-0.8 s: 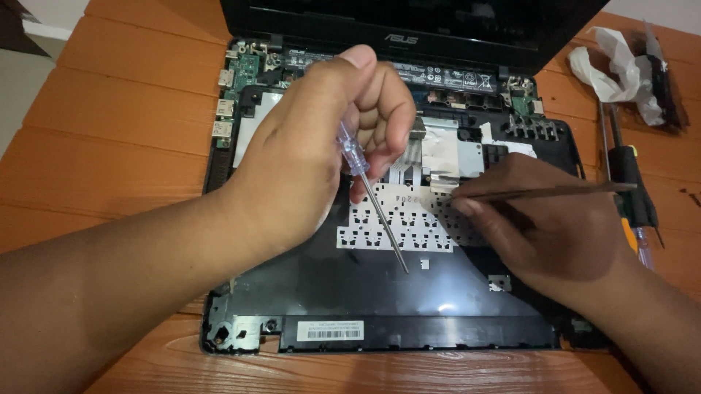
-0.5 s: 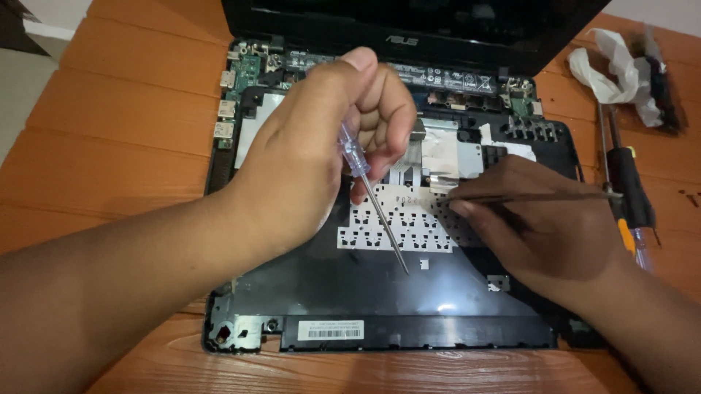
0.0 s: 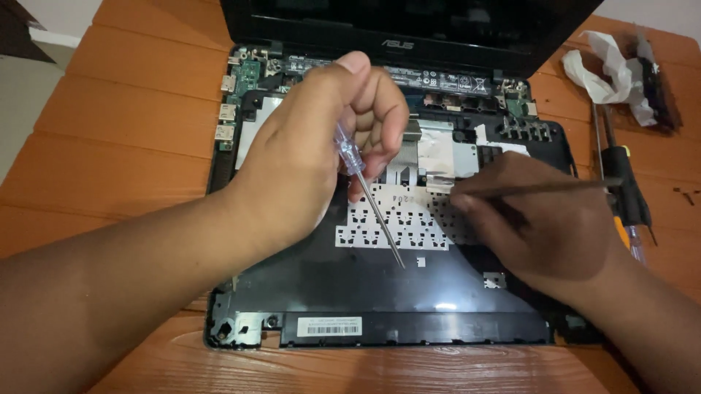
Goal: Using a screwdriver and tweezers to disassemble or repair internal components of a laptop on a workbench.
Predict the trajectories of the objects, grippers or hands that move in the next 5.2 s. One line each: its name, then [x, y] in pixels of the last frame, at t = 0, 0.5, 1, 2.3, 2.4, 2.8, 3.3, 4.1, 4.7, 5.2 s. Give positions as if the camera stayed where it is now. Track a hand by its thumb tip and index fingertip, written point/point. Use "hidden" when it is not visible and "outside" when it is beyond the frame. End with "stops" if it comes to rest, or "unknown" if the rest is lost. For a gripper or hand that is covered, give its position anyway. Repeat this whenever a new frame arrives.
small screwdriver with clear purple handle: [360, 180] [370, 181] [367, 169] [399, 203] [399, 206] [384, 177] [375, 179] [363, 195] [362, 178] [380, 202]
metal tweezers: [535, 188] [530, 187] [562, 183] [495, 189] [494, 194] [508, 195] [515, 181] [503, 181] [499, 169] [506, 195]
left hand: [356, 65]/[392, 146] [340, 54]/[389, 148] [353, 39]/[390, 147] [454, 130]/[483, 163] [452, 131]/[481, 171] [440, 133]/[482, 161] [456, 147]/[491, 158] [464, 203]/[501, 157] [456, 183]/[488, 136] [479, 205]/[517, 160]
right hand: [457, 201]/[457, 193] [461, 205]/[459, 200] [478, 203]/[476, 196] [495, 229]/[542, 242] [496, 229]/[542, 240] [520, 224]/[556, 227] [523, 207]/[588, 216] [516, 190]/[547, 157] [507, 196]/[560, 166] [493, 206]/[514, 189]

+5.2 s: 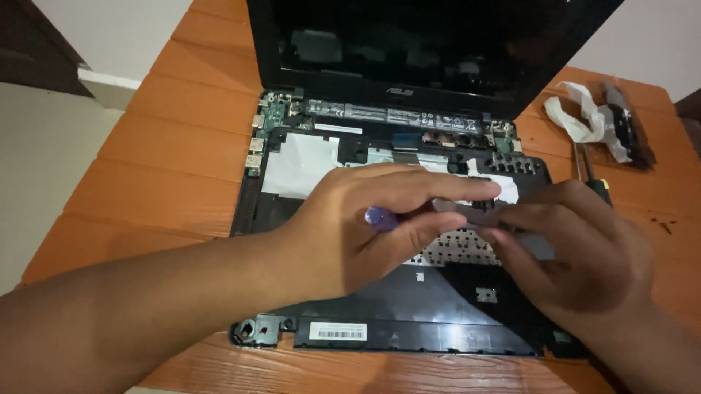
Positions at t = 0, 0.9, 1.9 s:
small screwdriver with clear purple handle: [382, 220] [388, 239] [399, 234]
metal tweezers: [487, 218] [569, 243] [579, 239]
left hand: [460, 223]/[489, 188] [473, 274]/[481, 231] [469, 238]/[480, 220]
right hand: [481, 229]/[498, 215] [492, 244]/[495, 231] [528, 247]/[503, 228]

